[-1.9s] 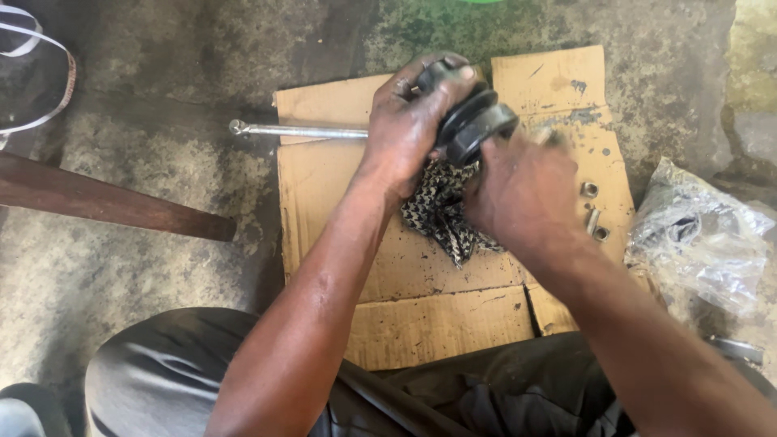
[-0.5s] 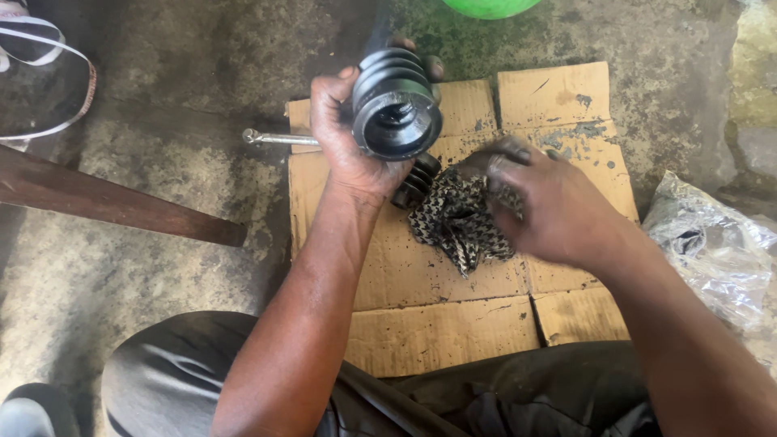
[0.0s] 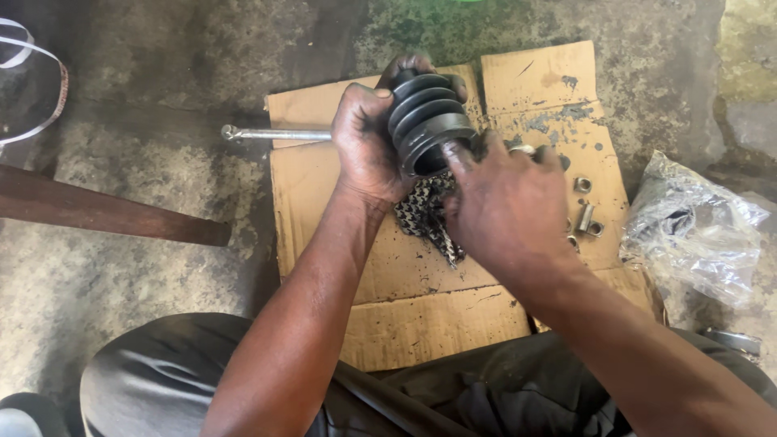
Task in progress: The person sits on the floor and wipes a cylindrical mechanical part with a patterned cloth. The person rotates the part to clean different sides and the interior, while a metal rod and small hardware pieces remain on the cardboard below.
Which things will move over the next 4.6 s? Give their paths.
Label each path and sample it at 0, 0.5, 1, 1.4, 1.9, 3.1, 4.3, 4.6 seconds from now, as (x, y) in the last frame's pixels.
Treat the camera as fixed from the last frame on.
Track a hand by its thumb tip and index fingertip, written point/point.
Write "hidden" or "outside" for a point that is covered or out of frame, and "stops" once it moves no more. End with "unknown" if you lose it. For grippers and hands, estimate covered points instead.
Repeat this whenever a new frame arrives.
large black ribbed rubber boot: (429, 121) (413, 130) (349, 89) (352, 104) (389, 103) (457, 131) (350, 84) (389, 81)
black-and-white patterned cloth: (432, 216) (432, 216) (432, 216) (450, 208) (445, 212) (445, 212) (452, 205) (454, 207)
left hand: (379, 91)/(424, 65) (376, 92)/(411, 74) (279, 52)/(355, 43) (301, 65)/(343, 16) (341, 55)/(380, 42) (477, 109)/(453, 126) (295, 43)/(384, 52) (334, 82)/(368, 22)
right hand: (455, 196)/(467, 156) (389, 250)/(376, 151) (431, 201)/(431, 172) (481, 201)/(479, 191) (485, 212)/(462, 142) (481, 201)/(486, 180) (466, 210)/(475, 175) (488, 210)/(495, 181)

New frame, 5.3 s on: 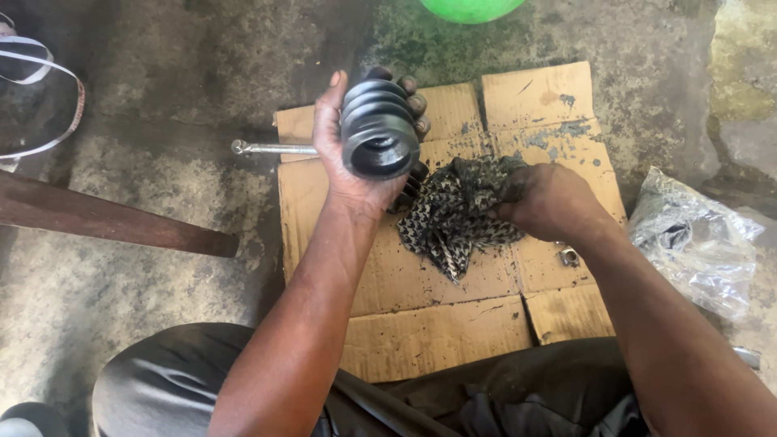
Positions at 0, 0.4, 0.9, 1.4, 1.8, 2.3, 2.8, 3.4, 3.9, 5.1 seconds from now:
large black ribbed rubber boot: (379, 126) (380, 120) (445, 146) (423, 124) (350, 110) (355, 112) (411, 100) (464, 149) (460, 175) (404, 110)
left hand: (333, 74)/(381, 72) (346, 89)/(382, 69) (411, 77)/(441, 103) (359, 70)/(406, 82) (278, 65)/(331, 58) (293, 70)/(362, 57) (363, 77)/(410, 64) (468, 109)/(448, 118) (487, 133)/(467, 137) (347, 65)/(405, 56)
right hand: (502, 213)/(509, 205) (517, 197)/(526, 144) (476, 193)/(485, 170) (459, 251)/(422, 175) (468, 229)/(467, 191) (488, 200)/(483, 189) (507, 162)/(519, 109) (497, 177)/(511, 166) (439, 241)/(451, 217) (479, 223)/(476, 191)

